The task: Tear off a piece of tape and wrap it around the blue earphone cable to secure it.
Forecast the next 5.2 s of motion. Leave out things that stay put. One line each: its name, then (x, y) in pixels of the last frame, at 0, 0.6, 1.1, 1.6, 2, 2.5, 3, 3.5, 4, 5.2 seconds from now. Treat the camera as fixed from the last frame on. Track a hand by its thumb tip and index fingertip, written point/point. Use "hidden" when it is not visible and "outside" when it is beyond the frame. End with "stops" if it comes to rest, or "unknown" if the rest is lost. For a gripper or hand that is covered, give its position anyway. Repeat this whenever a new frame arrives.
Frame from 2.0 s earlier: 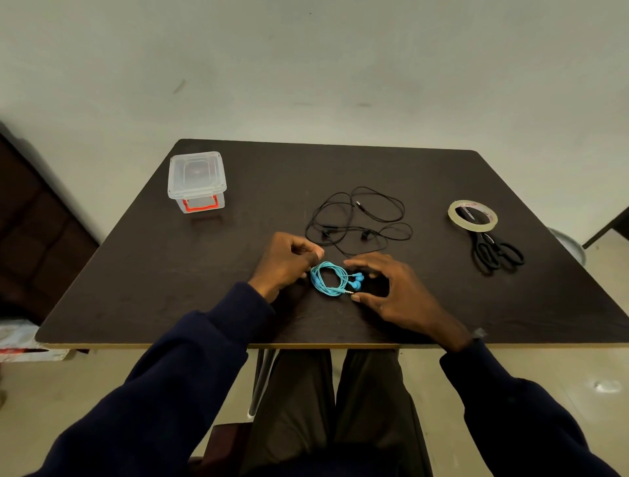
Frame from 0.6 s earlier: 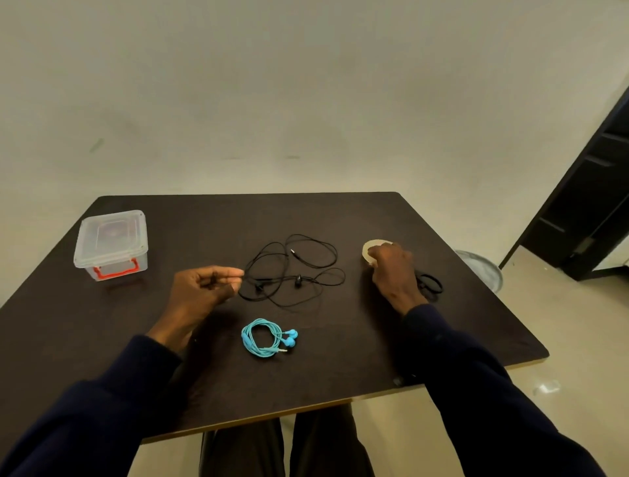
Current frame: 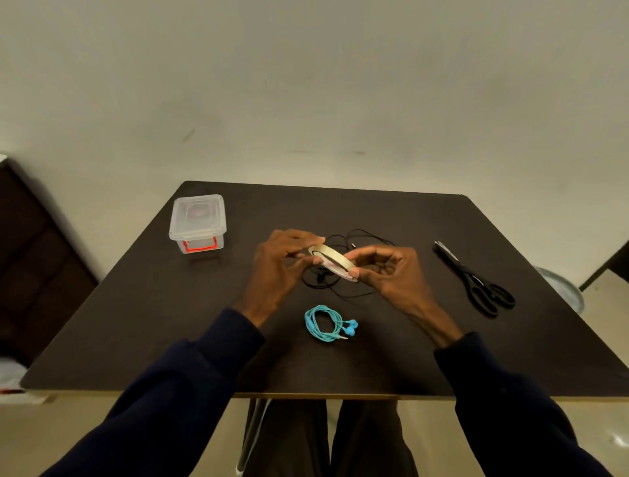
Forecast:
roll of clear tape: (333, 263) (313, 272) (313, 273) (317, 278) (316, 283) (321, 284) (313, 279) (305, 276) (307, 285) (302, 279)
left hand: (319, 258)/(321, 235) (304, 264)/(308, 255) (296, 261)/(295, 247) (296, 261)/(296, 249) (295, 262)/(297, 250) (303, 269)/(306, 260) (296, 259)/(297, 247) (285, 275)/(286, 260) (292, 266)/(299, 255) (283, 281)/(285, 268)
right hand: (350, 274)/(348, 256) (322, 268)/(316, 271) (336, 271)/(326, 264) (333, 283)/(323, 281) (330, 280)/(322, 281) (326, 272)/(324, 292) (325, 268)/(314, 271) (329, 271)/(312, 271) (321, 275)/(311, 280) (327, 275)/(311, 271)

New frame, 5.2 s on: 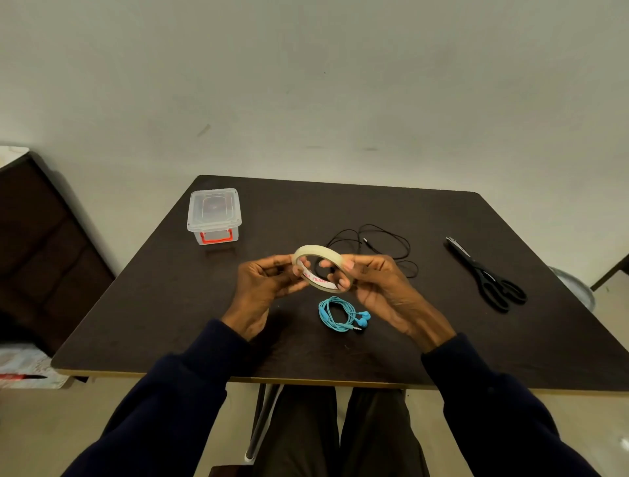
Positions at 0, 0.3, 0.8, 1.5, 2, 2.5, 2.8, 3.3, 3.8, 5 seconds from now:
roll of clear tape: (322, 269) (324, 272) (322, 276) (320, 273) (317, 277) (317, 280) (317, 280) (320, 286) (315, 285) (315, 291)
left hand: (301, 271)/(302, 259) (304, 270)/(305, 250) (306, 268)/(309, 254) (309, 264)/(312, 250) (307, 265)/(311, 253) (308, 271)/(315, 260) (309, 268)/(314, 258) (307, 276)/(312, 266) (301, 272)/(307, 260) (297, 276)/(303, 266)
right hand: (344, 266)/(327, 262) (342, 266)/(331, 275) (339, 275)/(323, 272) (333, 272)/(325, 276) (332, 279)/(321, 280) (319, 274)/(317, 285) (327, 281)/(315, 285) (330, 284)/(318, 297) (323, 280)/(313, 294) (334, 295)/(308, 292)

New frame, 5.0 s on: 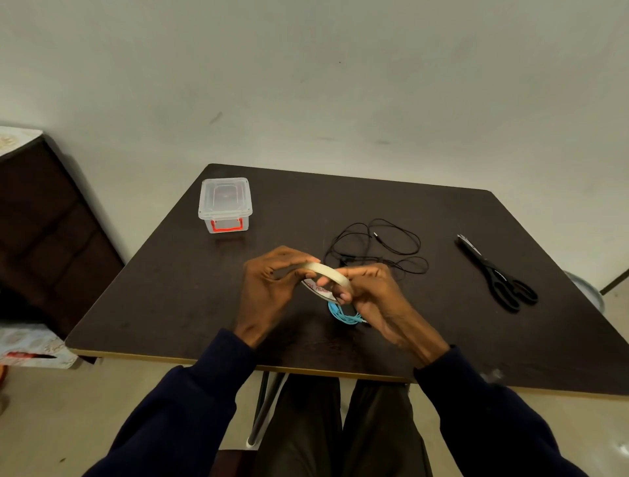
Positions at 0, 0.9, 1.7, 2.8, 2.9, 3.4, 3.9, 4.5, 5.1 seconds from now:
roll of clear tape: (326, 282) (323, 273) (329, 276) (329, 281) (325, 279) (322, 282) (322, 277) (325, 275) (361, 284)
left hand: (309, 267)/(315, 257) (318, 277)/(313, 256) (312, 268)/(314, 247) (307, 265)/(311, 251) (307, 266)/(310, 252) (301, 269)/(305, 259) (305, 271)/(304, 250) (311, 260)/(312, 254) (335, 243)/(339, 258)
right hand: (345, 287)/(319, 283) (326, 289)/(320, 271) (338, 275)/(327, 266) (350, 284)/(322, 277) (340, 279)/(321, 277) (336, 286)/(315, 275) (332, 288)/(322, 270) (326, 287)/(326, 270) (352, 286)/(353, 264)

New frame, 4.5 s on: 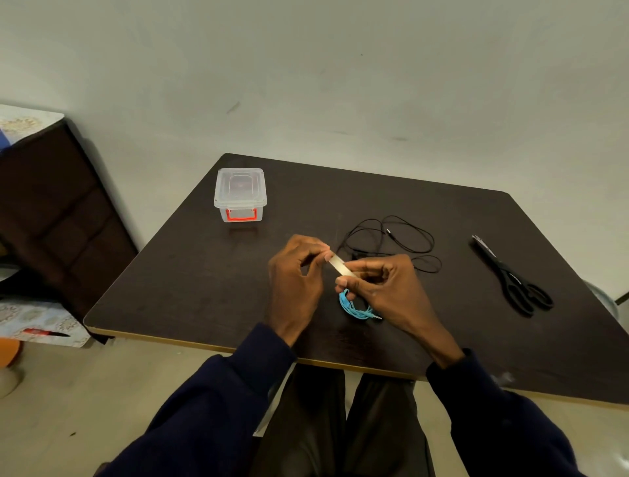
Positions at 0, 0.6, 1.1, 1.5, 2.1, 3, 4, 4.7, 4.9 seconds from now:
roll of clear tape: (339, 269) (374, 279) (387, 282) (406, 270) (407, 269) (406, 271) (377, 259) (368, 257) (368, 258)
black scissors: (511, 278) (511, 278) (511, 278) (511, 278) (511, 278) (509, 273) (460, 258) (434, 248) (416, 250)
left hand: (326, 252)/(327, 247) (351, 237)/(354, 253) (378, 241)/(368, 239) (397, 229)/(389, 229) (387, 234)/(381, 229) (394, 241)/(391, 231) (371, 216)/(369, 209) (360, 213)/(358, 207) (361, 215)/(360, 209)
right hand: (340, 280)/(340, 263) (367, 281)/(368, 259) (374, 269)/(383, 258) (414, 270)/(412, 259) (416, 276)/(423, 261) (517, 291)/(533, 285) (451, 290)/(475, 260) (447, 281)/(440, 234) (425, 281)/(425, 237)

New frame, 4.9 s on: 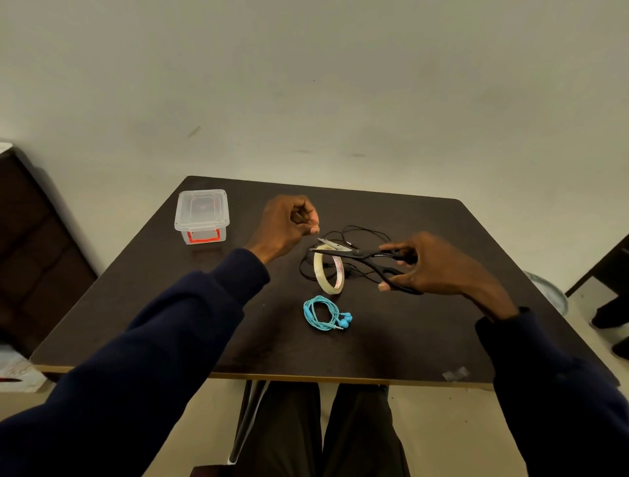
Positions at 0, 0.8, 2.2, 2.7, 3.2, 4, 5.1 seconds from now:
black scissors: (368, 259) (356, 252) (406, 285) stops
small piece of clear tape: hidden (311, 230) (339, 272) (321, 276) (327, 269) (331, 278) (324, 293)
left hand: (317, 228)/(316, 223) (311, 222)/(308, 218) (327, 257)/(324, 256) (319, 268)/(316, 265) (319, 298)/(301, 300) (323, 302)/(323, 293) (319, 297)/(324, 300)
right hand: (378, 287)/(377, 245) (368, 268)/(366, 240) (341, 267)/(344, 255) (323, 277)/(324, 273) (330, 277)/(328, 276) (331, 293)/(331, 285) (326, 295)/(325, 284)

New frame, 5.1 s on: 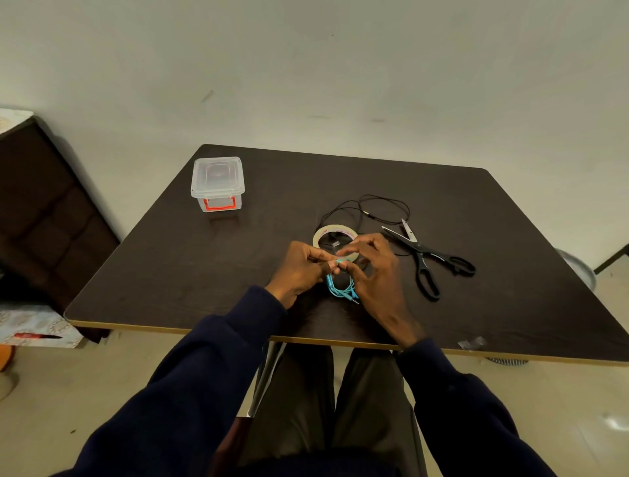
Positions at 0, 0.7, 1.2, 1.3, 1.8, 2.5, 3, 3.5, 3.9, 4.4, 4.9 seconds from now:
left hand: (335, 265)/(340, 267) (335, 261)/(337, 256) (336, 261)/(337, 264) (337, 265)/(337, 270) (336, 264)/(336, 275) (338, 264)/(343, 270) (338, 265)/(341, 261) (337, 266)/(338, 261) (337, 262)/(337, 259) (328, 258)/(329, 254) (319, 254)/(321, 249)
right hand: (342, 263)/(341, 251) (343, 265)/(345, 260) (343, 260)/(342, 262) (344, 261)/(342, 260) (347, 275)/(347, 246) (347, 264)/(346, 258) (345, 255)/(345, 253) (339, 269)/(337, 257) (340, 262)/(337, 262) (343, 259)/(336, 259) (346, 259)/(344, 254)

